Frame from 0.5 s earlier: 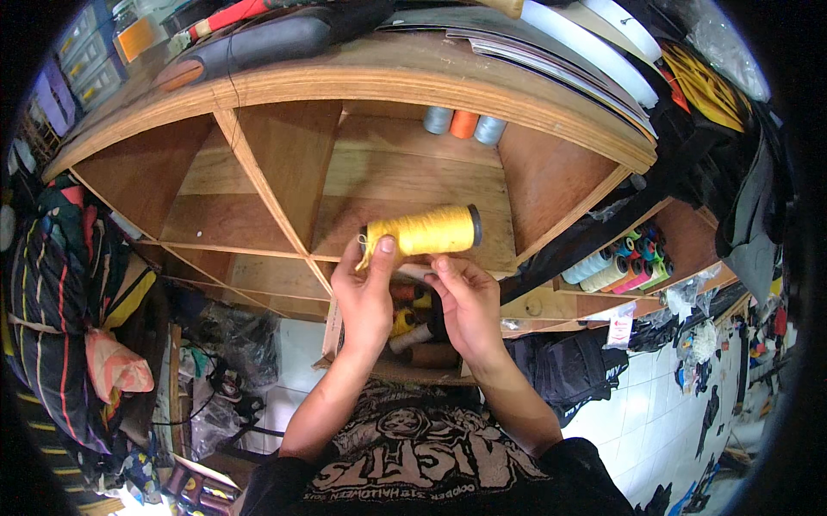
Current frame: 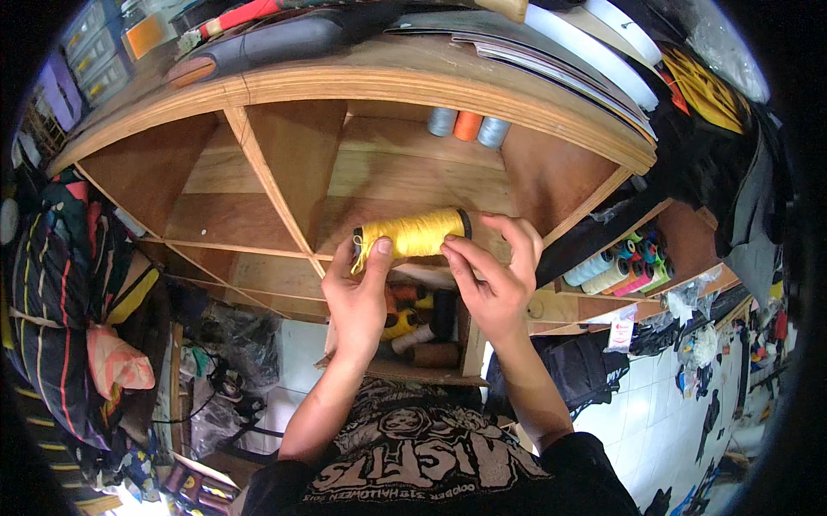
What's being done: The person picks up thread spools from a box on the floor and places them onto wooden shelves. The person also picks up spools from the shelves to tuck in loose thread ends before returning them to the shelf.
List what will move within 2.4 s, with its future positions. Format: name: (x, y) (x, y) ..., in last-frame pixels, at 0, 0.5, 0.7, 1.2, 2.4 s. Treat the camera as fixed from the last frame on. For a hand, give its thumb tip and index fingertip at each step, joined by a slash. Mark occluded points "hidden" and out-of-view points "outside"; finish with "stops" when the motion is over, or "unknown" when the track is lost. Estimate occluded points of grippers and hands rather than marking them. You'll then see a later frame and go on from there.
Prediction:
yellow thread spool: (413, 235) (416, 236) (415, 231) (398, 134) (419, 126)
left hand: (379, 240)/(380, 238) (392, 241)/(389, 238) (394, 239)/(386, 231) (400, 133)/(382, 118) (434, 154)/(425, 145)
right hand: (455, 255)/(458, 239) (464, 247)/(467, 241) (489, 252)/(480, 246) (455, 300)/(463, 289) (371, 305)/(382, 291)

